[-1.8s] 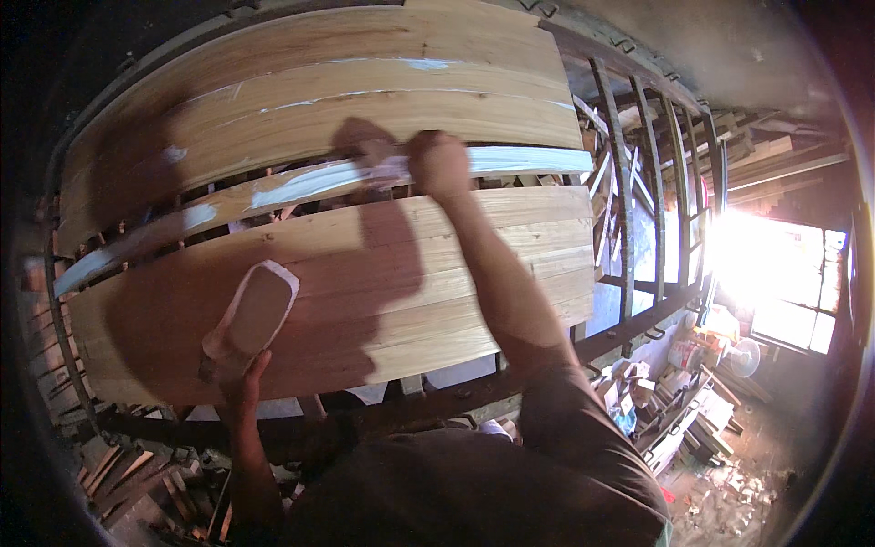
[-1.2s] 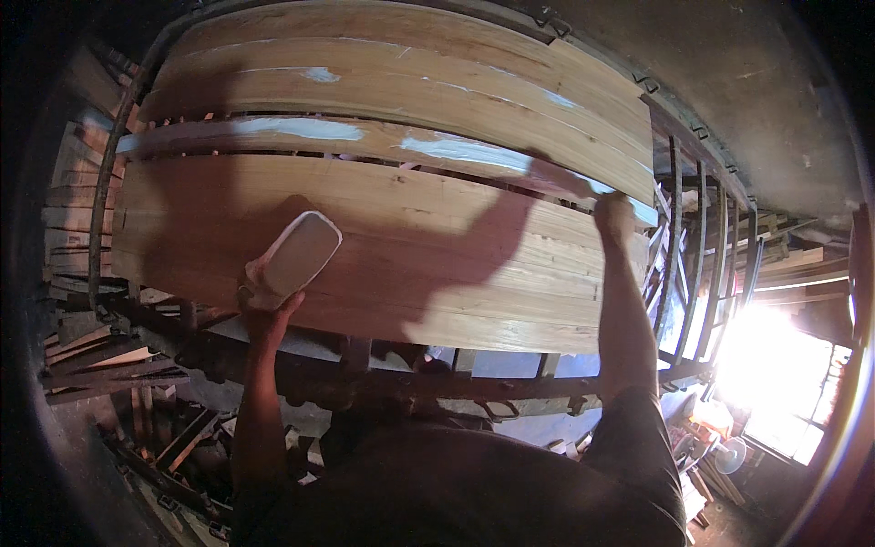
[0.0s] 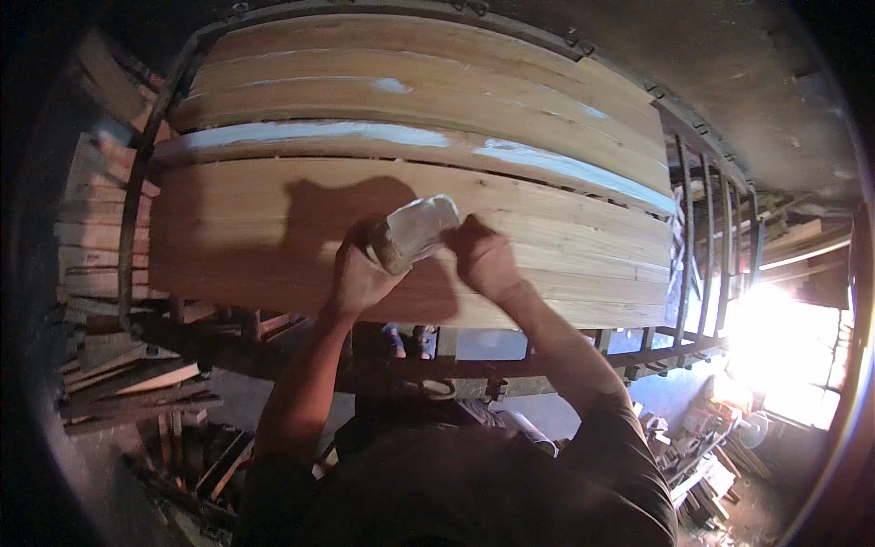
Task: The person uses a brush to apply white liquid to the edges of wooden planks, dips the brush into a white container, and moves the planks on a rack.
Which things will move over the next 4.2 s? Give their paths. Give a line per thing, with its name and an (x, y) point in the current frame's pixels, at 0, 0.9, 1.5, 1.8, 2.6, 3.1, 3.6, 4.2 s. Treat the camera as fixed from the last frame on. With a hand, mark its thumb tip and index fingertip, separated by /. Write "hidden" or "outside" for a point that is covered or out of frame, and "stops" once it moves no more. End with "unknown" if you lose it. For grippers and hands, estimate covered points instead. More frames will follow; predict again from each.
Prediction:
white plastic glue container: (412, 232) (306, 177) (257, 222) (250, 240) (245, 245) (259, 233) (258, 225) (255, 227)
glue brush: (446, 230) (496, 154) (557, 169) (377, 139) (512, 158) (478, 149) (419, 133) (342, 131)
left hand: (410, 262)/(389, 225) (325, 226)/(295, 196) (259, 275)/(247, 263) (257, 281)/(250, 276) (251, 285)/(253, 281) (267, 282)/(256, 275) (278, 272)/(252, 248) unknown
right hand: (462, 243)/(449, 235) (508, 164)/(508, 167) (568, 166)/(573, 166) (403, 140)/(409, 137) (539, 166)/(534, 164) (503, 147)/(505, 146) (442, 124)/(450, 124) (364, 124)/(369, 126)

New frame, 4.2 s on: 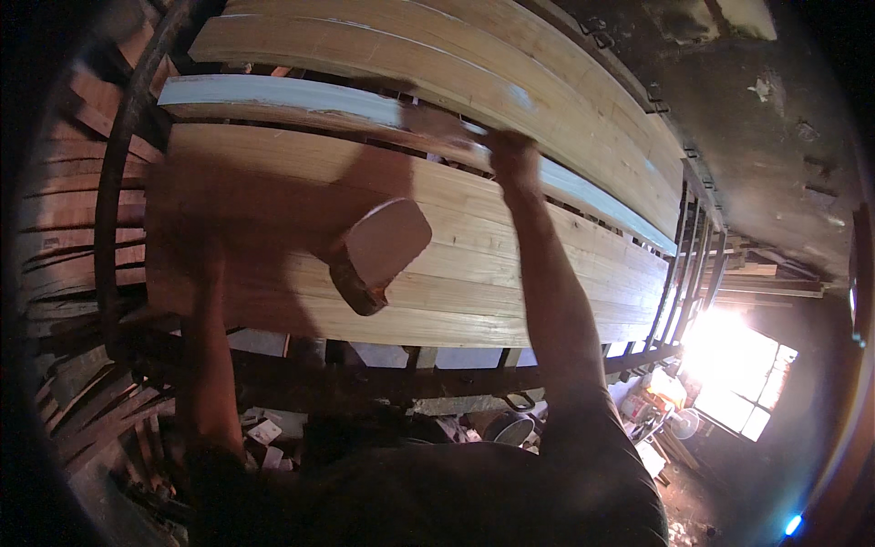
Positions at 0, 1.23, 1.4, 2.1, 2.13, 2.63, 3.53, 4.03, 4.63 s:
glue brush: (458, 131) (463, 130) (348, 98) (427, 116) (404, 93) (490, 143) (285, 35) (312, 50) (302, 88)
right hand: (493, 136)/(492, 137) (495, 132)/(489, 134) (378, 89)/(381, 96) (443, 125)/(443, 116) (422, 124)/(423, 115) (515, 153)/(515, 144) (303, 28)/(305, 19) (313, 43)/(315, 36) (308, 83)/(296, 76)

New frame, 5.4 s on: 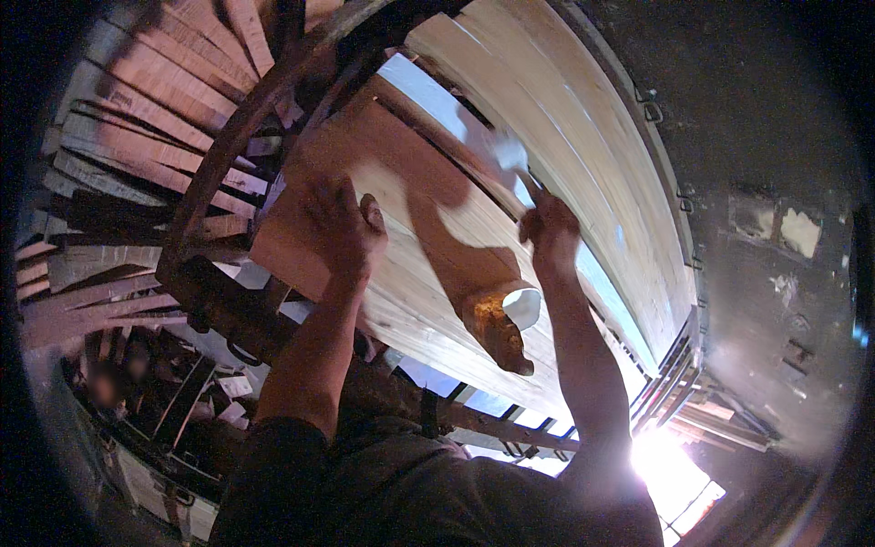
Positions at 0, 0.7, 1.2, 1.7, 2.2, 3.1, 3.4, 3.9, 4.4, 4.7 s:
glue brush: (517, 161) (554, 253) (519, 335) (524, 327) stops
long wooden plank: (563, 246) (563, 246) (563, 246) (558, 261) (560, 273) (575, 272) (580, 270) (553, 241) (576, 251) (576, 251)
left hand: (368, 200)/(344, 179) (358, 202)/(343, 179) (315, 135)/(310, 117) (340, 84)/(340, 74) (324, 49)/(317, 44) (353, 45)/(338, 37) (358, 56)/(338, 44) (379, 58)/(350, 32) (354, 75)/(330, 79) (338, 60)/(318, 70)
right hand: (545, 194)/(536, 195) (570, 277)/(560, 281) (528, 355)/(531, 347) (583, 314)/(580, 309) (595, 303)/(593, 301) (602, 302)/(597, 299) (601, 300)/(601, 297) (592, 308)/(590, 306) (571, 310)/(583, 297) (573, 303)/(586, 274)

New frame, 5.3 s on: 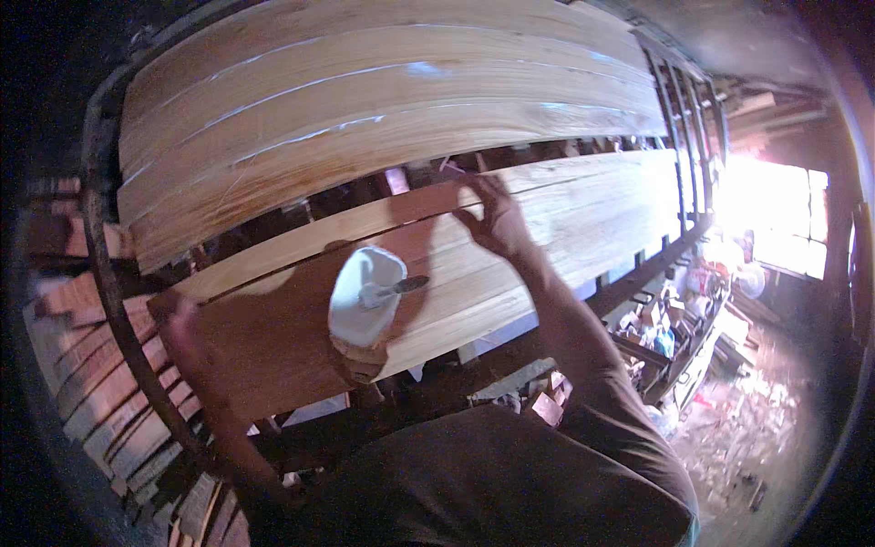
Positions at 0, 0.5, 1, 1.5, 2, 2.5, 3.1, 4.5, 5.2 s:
white plastic glue container: (365, 309) (361, 311) (366, 374) (294, 391) (267, 333) (268, 322) (251, 389) (256, 377) (259, 379)
glue brush: (394, 289) (390, 297) (398, 318) (323, 332) (360, 229) (477, 192) (245, 255) (494, 178) (362, 199)
long wooden plank: (424, 204) (417, 182) stops
left hand: (202, 321)/(187, 305) (375, 324)/(337, 305) (370, 364)/(339, 361) (314, 377)/(274, 374) (295, 331)/(250, 318) (297, 333)/(253, 325) (287, 393)/(247, 391) (285, 389)/(237, 379) (152, 291)/(143, 290)
right hand: (457, 208)/(461, 178) (401, 306)/(391, 296) (407, 321)/(406, 311) (357, 305)/(349, 319) (415, 221)/(401, 231) (516, 182)/(505, 183) (259, 227)/(258, 231) (536, 177)/(526, 170) (404, 193)/(394, 182)

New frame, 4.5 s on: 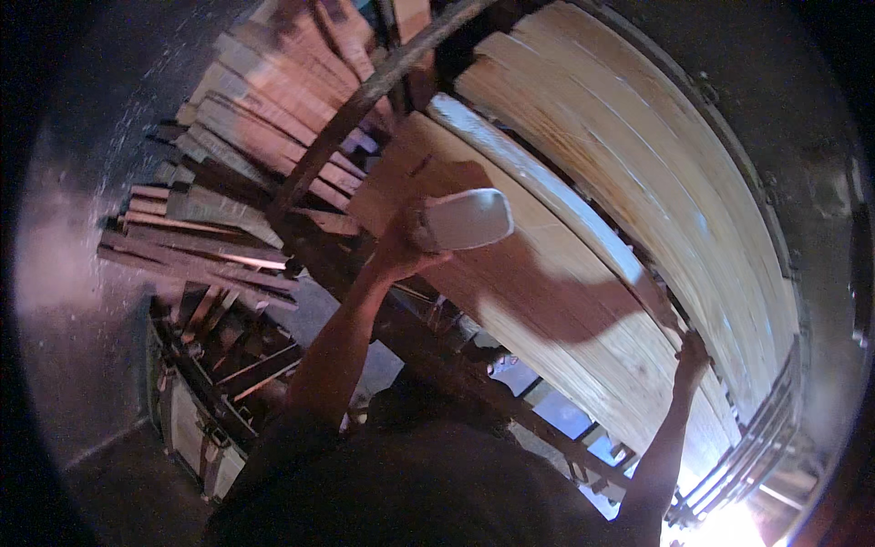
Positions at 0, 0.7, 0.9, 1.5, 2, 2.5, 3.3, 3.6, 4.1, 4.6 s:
glue brush: (670, 317) (622, 240) (610, 225) (532, 162) (503, 149) (456, 111) (539, 173) (601, 259) (505, 132) (525, 159)
left hand: (443, 256)/(429, 206) (441, 98)/(430, 89) (442, 100)/(434, 92) (372, 106)/(361, 95) (371, 105)/(367, 94) (369, 102)/(363, 95) (363, 112)/(356, 97) (359, 104)/(354, 101) (369, 98)/(362, 93) (360, 114)/(362, 95)
right hand: (688, 343)/(687, 333) (643, 262)/(643, 251) (631, 246)/(630, 237) (550, 161)/(553, 157) (515, 144)/(518, 142) (467, 104)/(469, 102) (554, 197)/(554, 189) (620, 282)/(622, 279) (527, 135)/(530, 134) (547, 185)/(545, 180)

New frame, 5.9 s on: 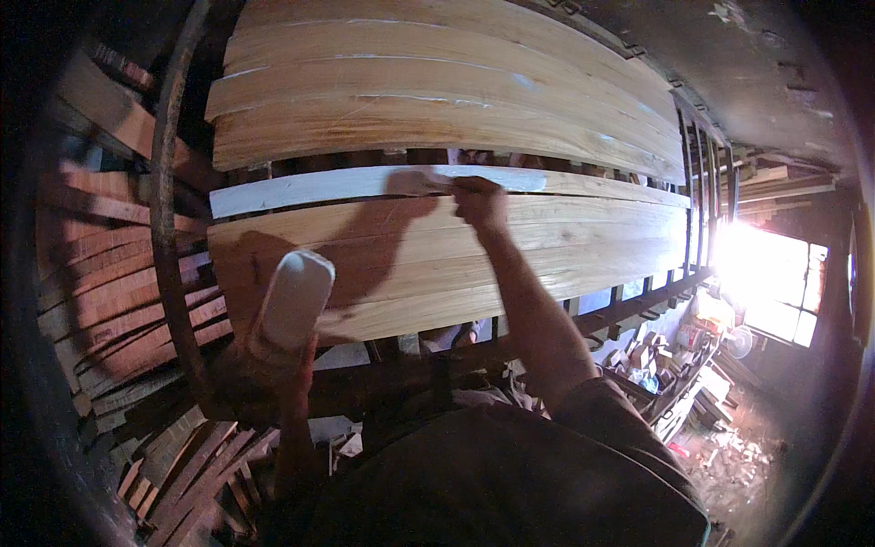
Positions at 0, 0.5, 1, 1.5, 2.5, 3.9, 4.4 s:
white plastic glue container: (291, 308) (329, 327) (577, 335) (649, 319) (660, 214) (532, 255) (530, 251)
glue brush: (435, 183) (557, 181) (637, 294) (632, 297) (663, 199) (690, 203) (683, 207)
left hand: (311, 339)/(272, 325) (347, 350)/(299, 338) (557, 347)/(550, 328) (627, 323)/(637, 307) (645, 231)/(644, 208) (534, 285)/(506, 282) (529, 284)/(505, 275)
right hand: (452, 189)/(454, 185) (577, 200)/(576, 193) (653, 305)/(644, 304) (644, 292)/(633, 298) (673, 201)/(672, 208) (695, 210)/(695, 205) (691, 212)/(688, 211)

